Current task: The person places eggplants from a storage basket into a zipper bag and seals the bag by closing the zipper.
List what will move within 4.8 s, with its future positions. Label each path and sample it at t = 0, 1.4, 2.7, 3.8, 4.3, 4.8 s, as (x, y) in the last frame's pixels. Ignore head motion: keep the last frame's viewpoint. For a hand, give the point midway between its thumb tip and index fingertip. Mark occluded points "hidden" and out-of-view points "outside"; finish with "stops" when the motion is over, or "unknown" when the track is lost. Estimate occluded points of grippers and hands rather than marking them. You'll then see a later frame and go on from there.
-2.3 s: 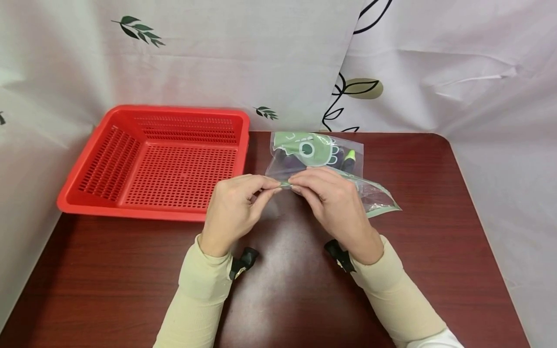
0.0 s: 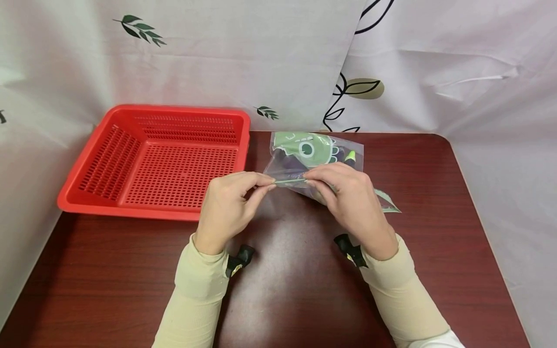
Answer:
right hand: (302, 181) (311, 179) (317, 179) (325, 179) (328, 180) (330, 182)

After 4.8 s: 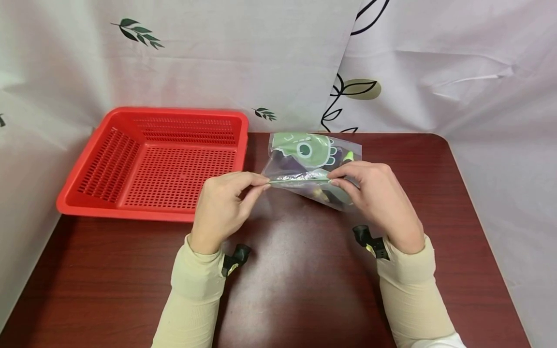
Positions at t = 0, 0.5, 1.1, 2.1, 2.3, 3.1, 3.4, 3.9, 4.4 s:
right hand: (327, 182) (331, 181) (334, 181) (340, 181) (342, 181) (345, 181) (348, 182) (353, 183) (356, 186)

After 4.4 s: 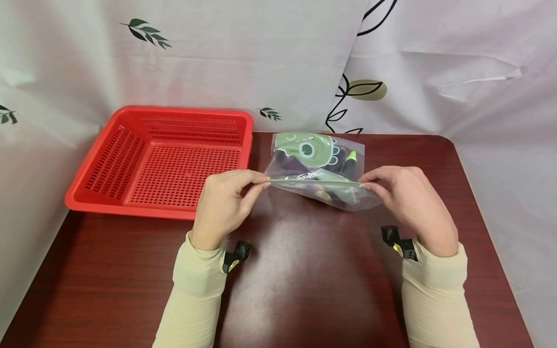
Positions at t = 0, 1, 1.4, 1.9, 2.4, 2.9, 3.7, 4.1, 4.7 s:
left hand: (263, 183) (262, 183) (262, 183) (262, 183) (261, 183) (260, 183) (260, 183) (258, 185) (253, 202)
right hand: (359, 186) (366, 186) (370, 186) unknown

